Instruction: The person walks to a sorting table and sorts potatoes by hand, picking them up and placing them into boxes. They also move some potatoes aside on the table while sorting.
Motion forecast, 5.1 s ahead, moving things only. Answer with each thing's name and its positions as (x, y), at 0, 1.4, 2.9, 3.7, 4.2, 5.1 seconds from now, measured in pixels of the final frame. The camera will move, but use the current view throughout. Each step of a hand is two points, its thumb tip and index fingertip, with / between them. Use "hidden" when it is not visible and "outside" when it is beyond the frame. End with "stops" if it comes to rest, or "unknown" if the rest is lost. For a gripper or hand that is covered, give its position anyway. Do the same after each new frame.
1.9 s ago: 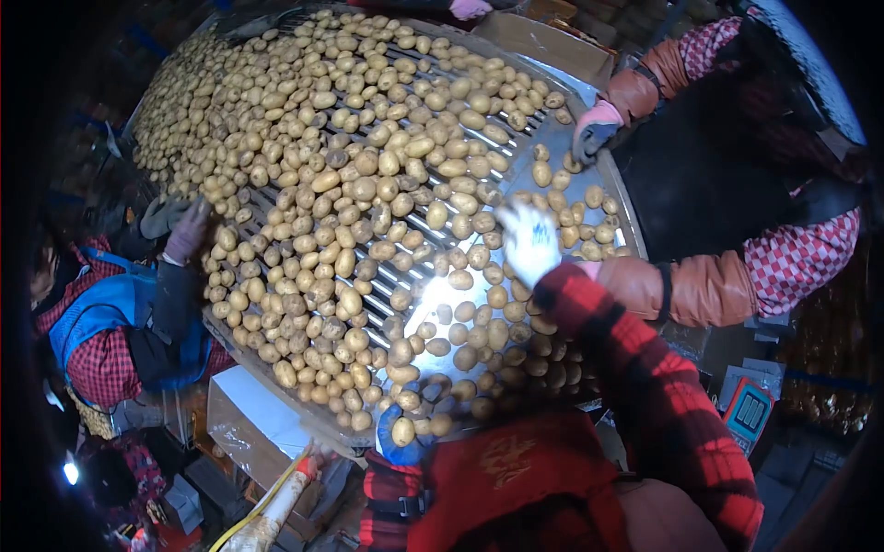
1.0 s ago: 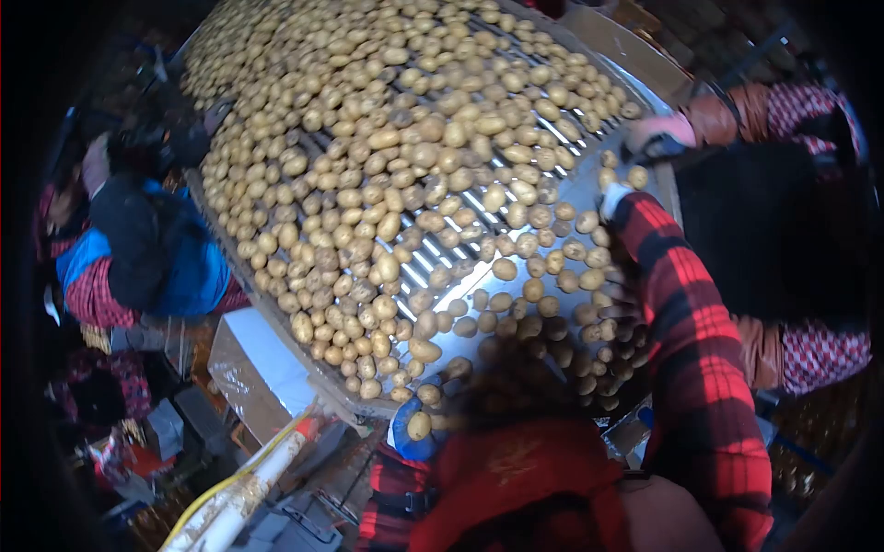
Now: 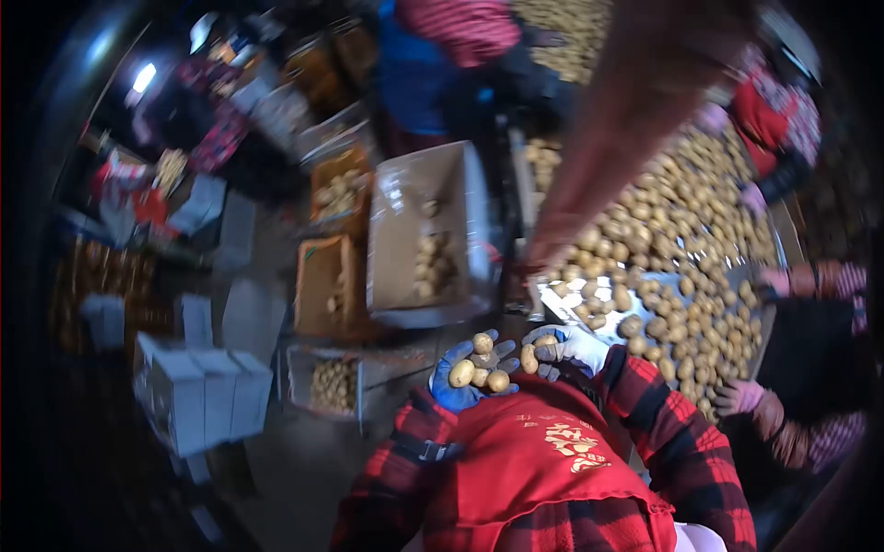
left hand: (464, 344)/(493, 336) (595, 304)/(598, 295) stops
right hand: (538, 352)/(523, 348) (625, 357)/(633, 338) (656, 376)/(662, 361) (653, 395)/(675, 376) (660, 394)/(673, 377) (638, 406)/(650, 384)

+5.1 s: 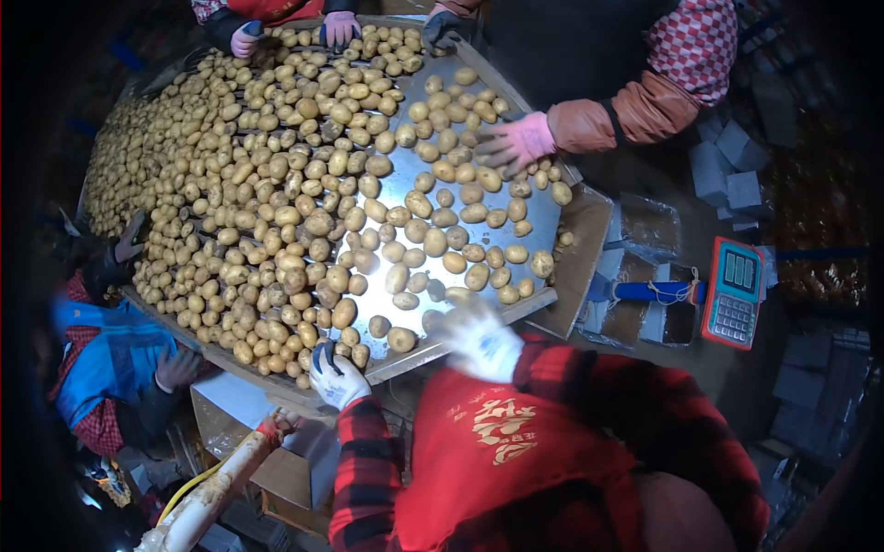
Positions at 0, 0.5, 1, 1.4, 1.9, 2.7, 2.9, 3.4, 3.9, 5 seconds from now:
handful of small potatoes: hidden hidden hidden hidden (374, 369) (371, 381) (364, 377) (345, 366) (343, 417) (345, 439)
oval yellow potato: hidden hidden hidden hidden hidden hidden (352, 321) (352, 321) (352, 321) (347, 345)
left hand: (336, 357)/(326, 344) (336, 358)/(327, 344) (336, 359)/(328, 345) (354, 355)/(346, 340) (358, 355)/(365, 343) (377, 361)/(380, 347) (365, 357)/(368, 337) (317, 365)/(345, 332) (314, 403)/(343, 380) (306, 421)/(329, 400)
right hand: (456, 364)/(438, 340) (423, 370)/(406, 347) (490, 323)/(480, 299) (424, 255)/(416, 238) (298, 300)/(275, 289) (404, 115)/(405, 102) (409, 126)/(407, 117) (312, 251)/(298, 233) (385, 287)/(361, 269) (334, 330)/(322, 342)

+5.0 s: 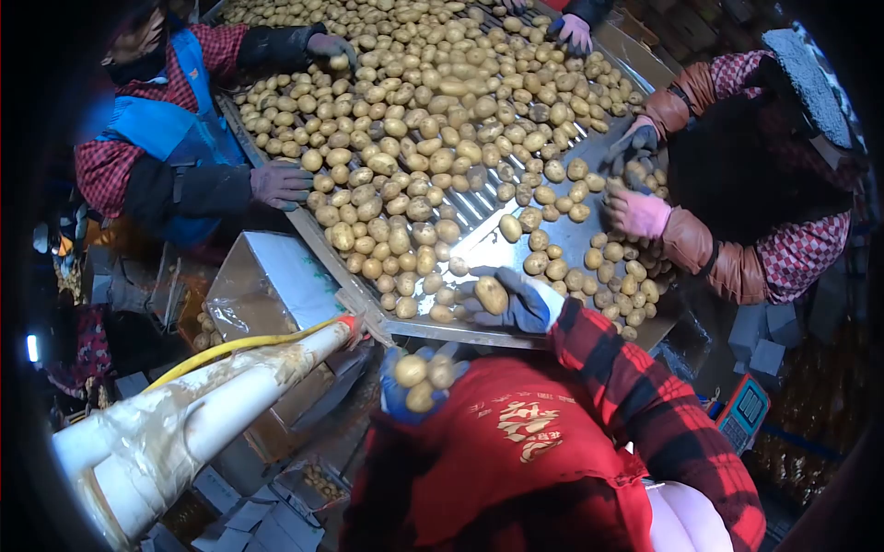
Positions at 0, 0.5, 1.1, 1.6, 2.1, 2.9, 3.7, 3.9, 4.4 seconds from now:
handful of small potatoes: (423, 379) (311, 367) hidden hidden hidden hidden hidden hidden hidden
oval yellow potato: (490, 294) (464, 359) hidden hidden hidden hidden hidden hidden hidden
left hand: (393, 342)/(428, 333) (330, 389)/(326, 378) (286, 420)/(279, 417) (400, 353)/(419, 343) (495, 283)/(511, 284) (479, 294)/(489, 277) (469, 294)/(480, 288) (453, 302)/(463, 295) (456, 296)/(465, 286)
right hand: (503, 274)/(470, 278) (450, 351)/(437, 348) (473, 365)/(466, 347) (512, 325)/(502, 307) (556, 231)/(549, 218) (520, 290)/(508, 277) (494, 244)/(491, 221) (497, 267)/(488, 241) (466, 204)/(466, 202)

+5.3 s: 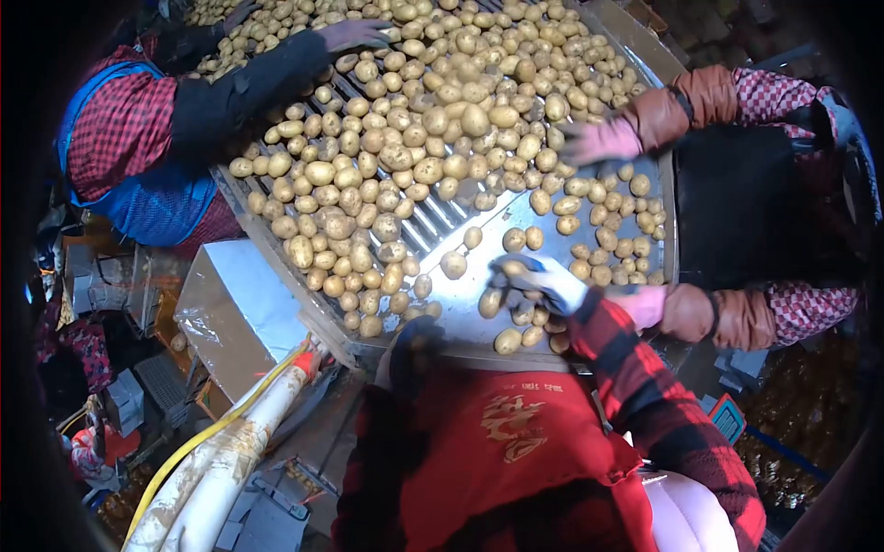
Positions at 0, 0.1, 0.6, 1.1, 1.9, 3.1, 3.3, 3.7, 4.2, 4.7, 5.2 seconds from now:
handful of brownish potatoes: (514, 270) (553, 284) (483, 205) (487, 327) (309, 470) (217, 425) (184, 406) hidden hidden hidden hidden
left hand: (427, 344)/(433, 326) (425, 346)/(433, 326) (600, 396)/(609, 348) (526, 531)/(539, 528) (287, 516)/(284, 499) (267, 409)/(244, 406) (275, 413)/(254, 408) (273, 403)/(253, 400) (264, 404)/(245, 402) (416, 356)/(406, 323) (412, 335)/(403, 304)
right hand: (512, 275)/(497, 266) (554, 270)/(524, 257) (480, 214)/(480, 194) (472, 307)/(448, 306) (298, 472)/(301, 469) (220, 425)/(207, 424) (178, 405)/(170, 395) (190, 435)/(188, 423) (389, 431)/(383, 405) (565, 254)/(591, 236) (500, 344)/(500, 311)

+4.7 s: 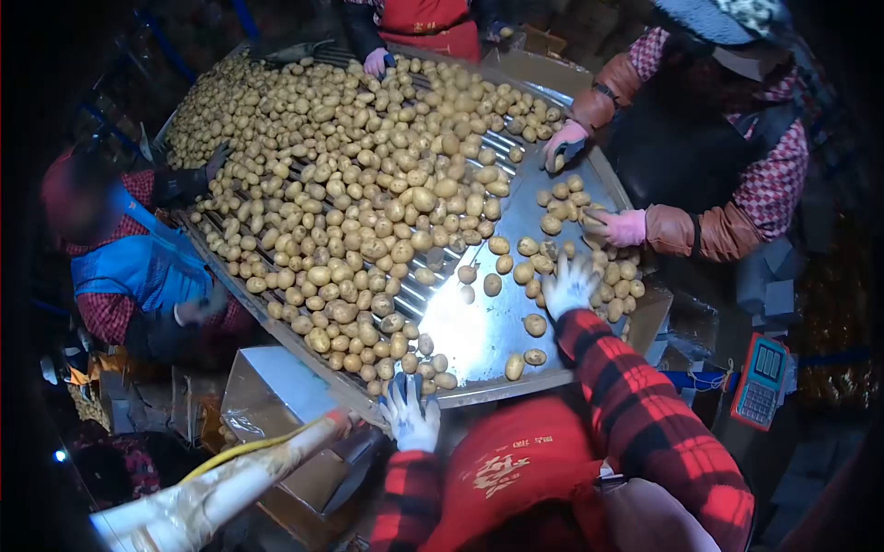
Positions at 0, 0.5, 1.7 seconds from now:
right hand: (540, 282)/(556, 258) (507, 377)/(496, 349) (547, 380)/(544, 353)

